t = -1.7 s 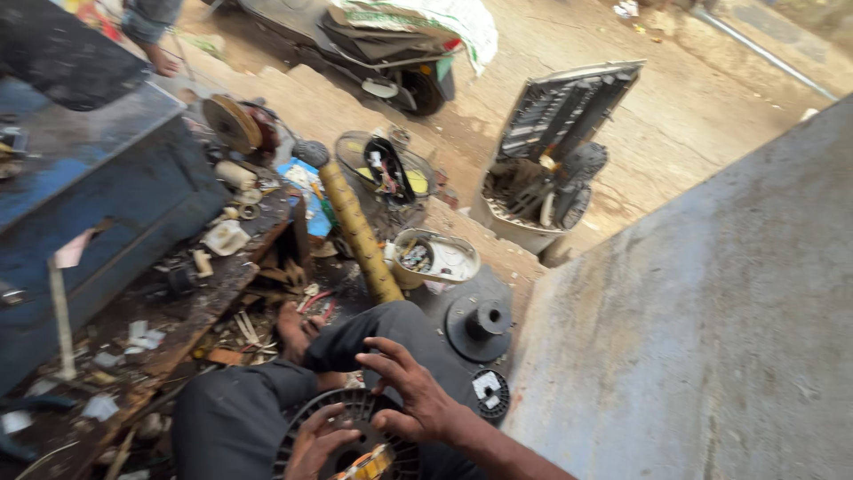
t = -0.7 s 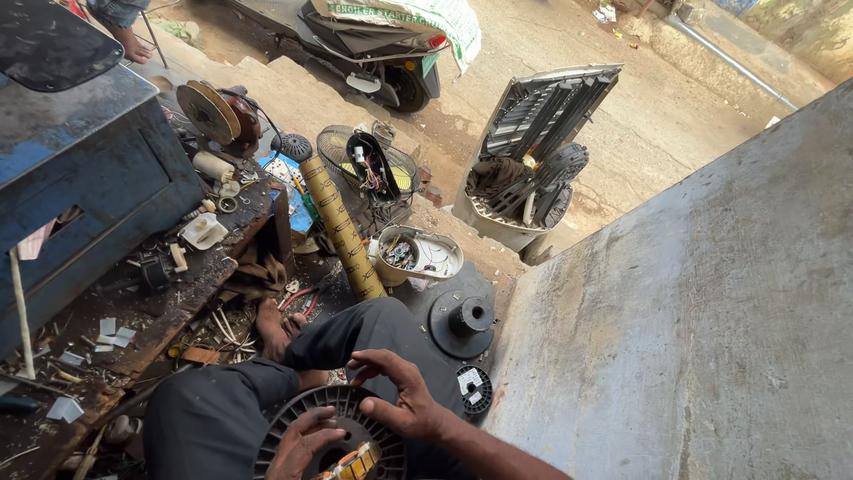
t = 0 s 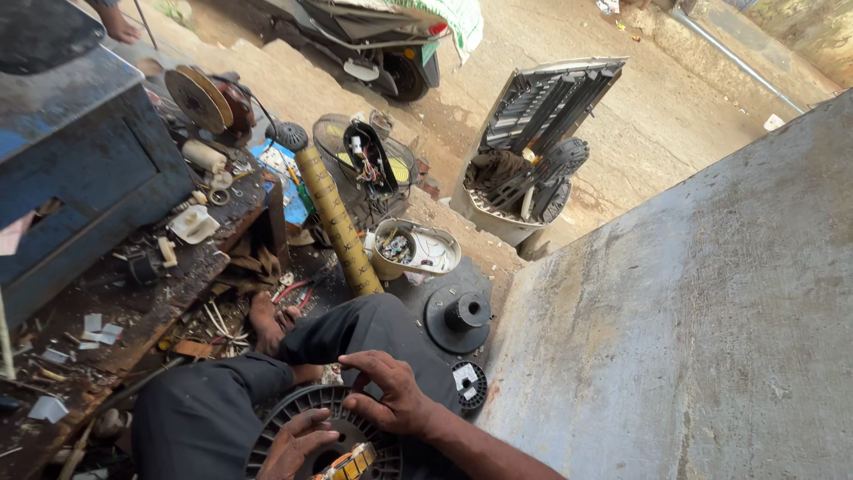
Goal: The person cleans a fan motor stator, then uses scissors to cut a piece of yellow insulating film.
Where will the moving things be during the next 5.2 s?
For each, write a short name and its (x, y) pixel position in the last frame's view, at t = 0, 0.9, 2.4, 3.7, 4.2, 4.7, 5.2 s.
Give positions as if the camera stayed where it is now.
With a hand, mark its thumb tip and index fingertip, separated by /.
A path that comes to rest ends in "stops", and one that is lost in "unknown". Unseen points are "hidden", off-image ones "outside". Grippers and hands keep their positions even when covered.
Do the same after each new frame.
fan motor stator with copper windings and yellow insulation: (346, 464) (344, 459) (338, 467) (326, 471) (334, 471) (325, 476) (335, 459)
left hand: (328, 463)/(333, 432) (338, 456)/(336, 426) (342, 459)/(337, 424) (335, 460)/(333, 424) outside/(334, 431) outside/(330, 441) (343, 476)/(334, 423)
right hand: (347, 400)/(343, 356) (363, 395)/(356, 383) (362, 457)/(318, 422) (354, 458)/(314, 425) (357, 452)/(323, 411) (350, 452)/(316, 414) (359, 449)/(324, 408)

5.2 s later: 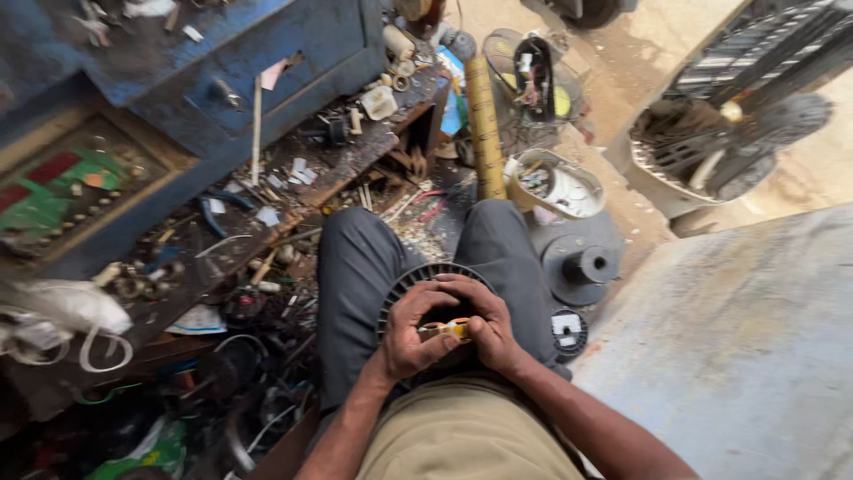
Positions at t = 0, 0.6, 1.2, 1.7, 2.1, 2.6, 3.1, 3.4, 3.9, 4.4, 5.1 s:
left hand: (454, 343)/(450, 303) (422, 346)/(445, 306) (421, 362)/(406, 326) (446, 351)/(442, 301) (447, 351)/(447, 304) (450, 349)/(451, 294) (457, 345)/(464, 289) (450, 361)/(441, 300) (439, 351)/(436, 302) (445, 348)/(449, 298) (421, 350)/(417, 329)
right hand: (475, 327)/(445, 289) (485, 328)/(442, 291) (501, 313)/(447, 286) (495, 315)/(445, 289) (475, 314)/(443, 291) (476, 311)/(447, 289) (475, 313)/(449, 285) (481, 309)/(450, 282) (477, 311)/(449, 282) (478, 310)/(450, 284) (488, 304)/(449, 285)

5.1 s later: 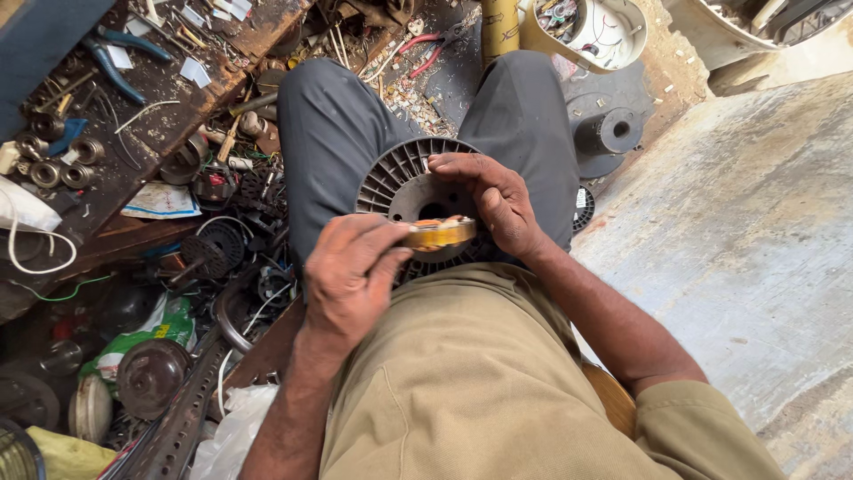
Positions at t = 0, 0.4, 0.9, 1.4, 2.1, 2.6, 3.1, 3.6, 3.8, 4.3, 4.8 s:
fan motor stator with copper windings and yellow insulation: (437, 235) (405, 235) (427, 228) (432, 238) (429, 236) (428, 241) (429, 245) (429, 249) (427, 248) (436, 240) (433, 240)
blue-handled long-nose pliers: (107, 47) (107, 47) (107, 47) (107, 47) (135, 63) (148, 71) (164, 128) (305, 234) (337, 247) (353, 256) (334, 247)
left hand: (406, 249)/(401, 225) (366, 248)/(360, 229) (404, 256)/(395, 226) (425, 250)/(418, 225) (196, 43)/(151, 54) (172, 75)/(167, 90) (170, 159)/(175, 154) (332, 258)/(326, 223) (348, 272)/(331, 206) (379, 307)/(358, 227) (394, 293)/(373, 206)
right hand: (490, 197)/(445, 172) (452, 253)/(451, 212) (474, 236)/(474, 212) (460, 264)/(441, 195) (449, 262)/(418, 202) (447, 263)/(413, 206) (448, 265)/(412, 211) (448, 271)/(412, 214) (443, 269)/(411, 212) (451, 266)/(419, 206) (444, 264)/(413, 201)

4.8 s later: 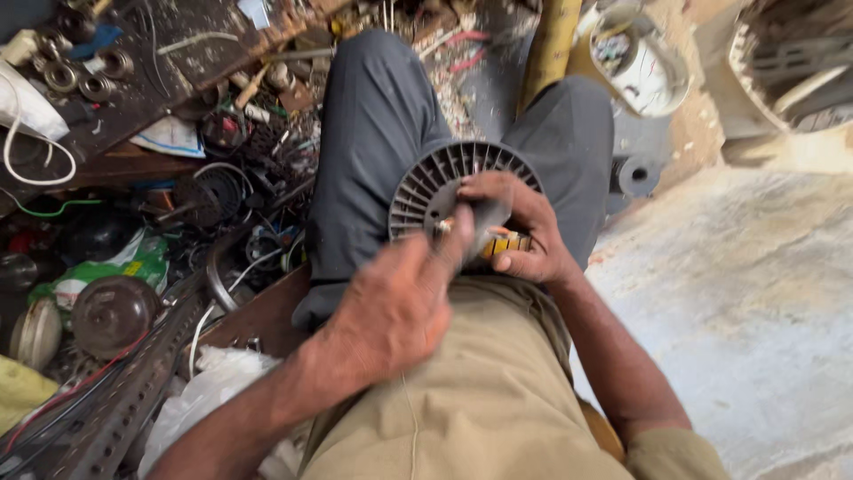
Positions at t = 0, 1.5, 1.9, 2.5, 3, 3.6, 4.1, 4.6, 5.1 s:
blue-handled long-nose pliers: (460, 244) (376, 240) (417, 281) (303, 143) (190, 19) (153, 16) stops
left hand: (442, 290)/(454, 198) (401, 265)/(405, 198) (412, 286)/(436, 224) (322, 173)/(299, 119) (231, 58)/outside (426, 224)/(433, 151) (437, 260)/(452, 181) (463, 252)/(468, 188) (457, 251)/(466, 188)

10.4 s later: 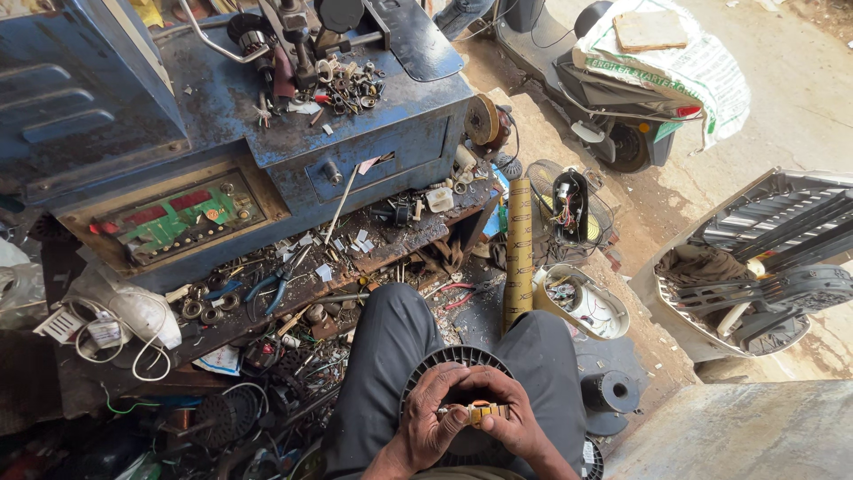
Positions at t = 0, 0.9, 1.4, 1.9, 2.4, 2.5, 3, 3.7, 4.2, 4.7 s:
left hand: (463, 413)/(466, 372) (463, 413)/(466, 370) (463, 415)/(465, 371) (464, 418)/(465, 375) (441, 436)/(434, 413) (437, 435)/(434, 412) (453, 428)/(459, 407) (445, 440)/(440, 402) (426, 389)/(429, 383) (451, 427)/(452, 405)
right hand: (486, 421)/(464, 388) (488, 422)/(465, 388) (487, 422)/(464, 388) (489, 426)/(466, 391) (488, 430)/(464, 391) (487, 430)/(463, 390) (497, 421)/(470, 383) (516, 419)/(471, 381) (556, 362)/(500, 357) (512, 408)/(484, 371)

